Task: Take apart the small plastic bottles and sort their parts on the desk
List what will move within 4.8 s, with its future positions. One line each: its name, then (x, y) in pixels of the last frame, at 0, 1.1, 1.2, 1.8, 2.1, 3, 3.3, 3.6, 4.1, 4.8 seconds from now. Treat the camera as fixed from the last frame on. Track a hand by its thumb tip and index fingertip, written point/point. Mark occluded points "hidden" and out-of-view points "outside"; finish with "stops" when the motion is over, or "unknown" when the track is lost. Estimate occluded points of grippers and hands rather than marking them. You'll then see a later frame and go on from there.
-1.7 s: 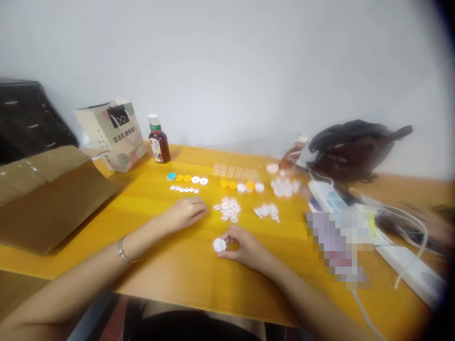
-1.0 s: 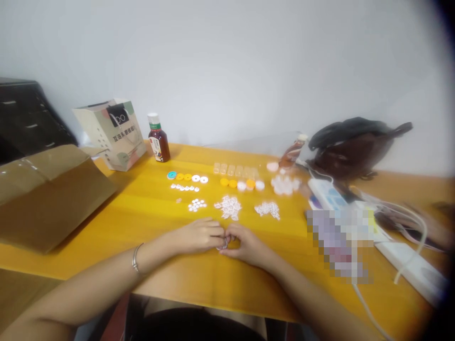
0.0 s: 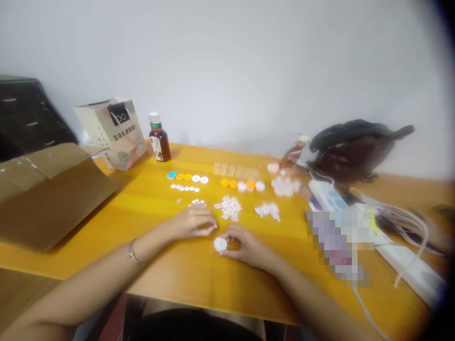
white plastic ring lid: (220, 244) (220, 243) (221, 243) (222, 243) (223, 242) (223, 239) (222, 237) (222, 237) (222, 237) (226, 230)
left hand: (212, 226)/(213, 225) (207, 220)/(208, 221) (215, 235)/(216, 233) (217, 241)/(216, 241) (216, 241)/(217, 241) (220, 239)/(219, 237) (206, 215)/(207, 215) (178, 198)/(176, 200) (178, 198)/(177, 201) (215, 232)/(221, 231)
right hand: (222, 253)/(222, 244) (221, 253)/(222, 243) (221, 253)/(222, 243) (221, 251)/(225, 245) (221, 250)/(225, 244) (221, 246)/(223, 240) (221, 246)/(222, 237) (222, 246)/(221, 237) (222, 246)/(222, 236) (224, 237)/(224, 227)

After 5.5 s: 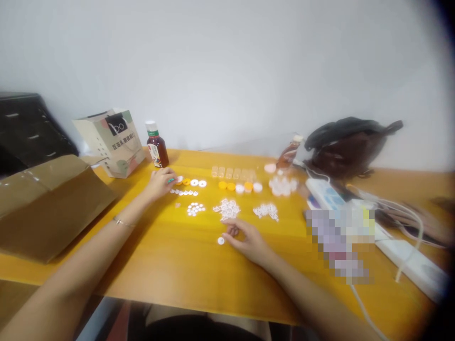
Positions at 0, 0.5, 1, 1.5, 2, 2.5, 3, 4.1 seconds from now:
white plastic ring lid: (192, 196) (179, 180) stops
small white plastic plug: (221, 241) (221, 241) (221, 241) (222, 243) (220, 238) (171, 193) hidden (170, 196)
round white bottle base: hidden hidden hidden hidden (280, 188) (233, 226) (218, 242) (220, 236)
clear plastic bottle shell: hidden hidden hidden hidden (280, 186) (236, 223) (220, 238) (220, 233)
left hand: (178, 180)/(177, 182) (177, 182)/(177, 183) (212, 234)/(221, 223) (218, 246)/(225, 241) (215, 236)/(217, 235) (171, 194)/(169, 196) (187, 202)/(186, 193) (222, 243)/(213, 236)
right hand: (226, 234)/(223, 225) (231, 229)/(227, 223) (275, 197)/(275, 198) unknown

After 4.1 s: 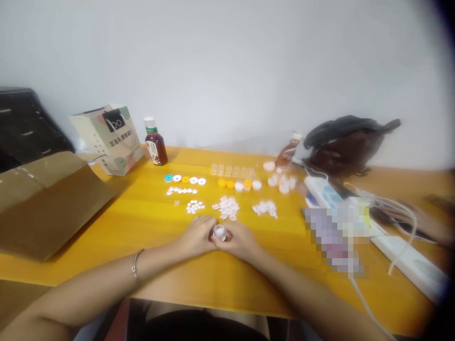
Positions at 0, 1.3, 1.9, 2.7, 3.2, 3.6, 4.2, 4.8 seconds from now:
clear plastic bottle shell: (220, 231) (221, 236) (220, 238) (236, 215) (230, 215) (240, 173) (243, 173) hidden
left hand: (221, 241)/(213, 234) (217, 249)/(212, 237) (216, 250)/(215, 237) (219, 262)/(222, 233) (233, 221)/(236, 210) (239, 176)/(238, 172) (242, 175)/(242, 175) (216, 246)/(222, 229)
right hand: (216, 238)/(228, 240) (216, 241)/(223, 246) (220, 246)/(220, 240) (231, 220)/(235, 215) (231, 223)/(233, 213) (235, 217)/(236, 211) (233, 221)/(231, 220) (225, 245)/(227, 235)

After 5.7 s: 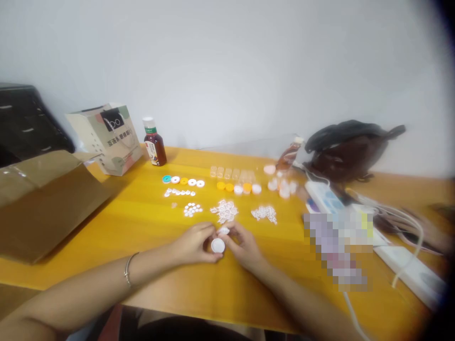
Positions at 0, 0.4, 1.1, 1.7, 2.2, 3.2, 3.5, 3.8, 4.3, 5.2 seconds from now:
white plastic bottle insert: (223, 231) (228, 225) (223, 220) (221, 224) (223, 226) (223, 224) (223, 227) (223, 226) (219, 219) (219, 219)
left hand: (220, 254)/(213, 244) (219, 234)/(216, 229) (223, 225)/(221, 218) (221, 228)/(223, 219) (218, 229)/(227, 223) (217, 226)/(223, 217) (219, 231)/(225, 222) (218, 230)/(224, 221) (214, 225)/(221, 214) (216, 221)/(223, 209)
right hand: (221, 235)/(222, 235) (228, 223)/(224, 228) (227, 221)/(224, 224) (227, 223)/(224, 224) (224, 224)/(221, 223) (228, 221)/(227, 218) (226, 223)/(229, 225) (228, 222)/(231, 227) (274, 211)/(276, 214) (238, 215)/(238, 216)

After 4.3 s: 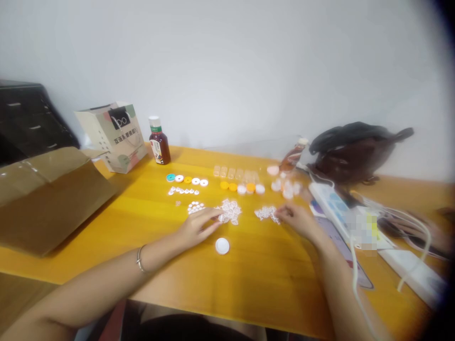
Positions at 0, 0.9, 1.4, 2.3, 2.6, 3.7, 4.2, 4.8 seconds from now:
left hand: (217, 224)/(224, 213) (219, 219)/(227, 208) (218, 217)/(219, 219) (218, 218)/(218, 228) (218, 217)/(218, 229) (213, 213)/(213, 221) (215, 215)/(215, 223) (219, 223)/(217, 235)
right hand: (277, 212)/(279, 214) (242, 214)/(242, 215) (221, 220)/(221, 222) (225, 218)/(228, 225) (224, 218)/(227, 219) (276, 214)/(279, 216) (274, 209)/(280, 212) (225, 225)/(226, 225)

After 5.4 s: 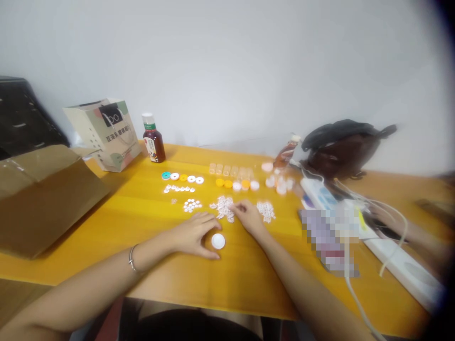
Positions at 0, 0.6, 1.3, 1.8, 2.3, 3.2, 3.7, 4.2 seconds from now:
round white bottle base: (218, 242) (218, 239) (243, 186) (238, 184) stops
left hand: (217, 258)/(221, 233) (216, 249)/(217, 236) (215, 248)/(218, 236) (216, 248)/(219, 236) (215, 249)/(220, 236) (217, 240)/(213, 239) (216, 241)/(214, 242) (192, 201)/(188, 205)
right hand: (228, 205)/(233, 210) (219, 250)/(223, 238) (242, 190)/(244, 184) (238, 186)/(240, 182) (227, 233)/(229, 227) (222, 247)/(220, 238) stops

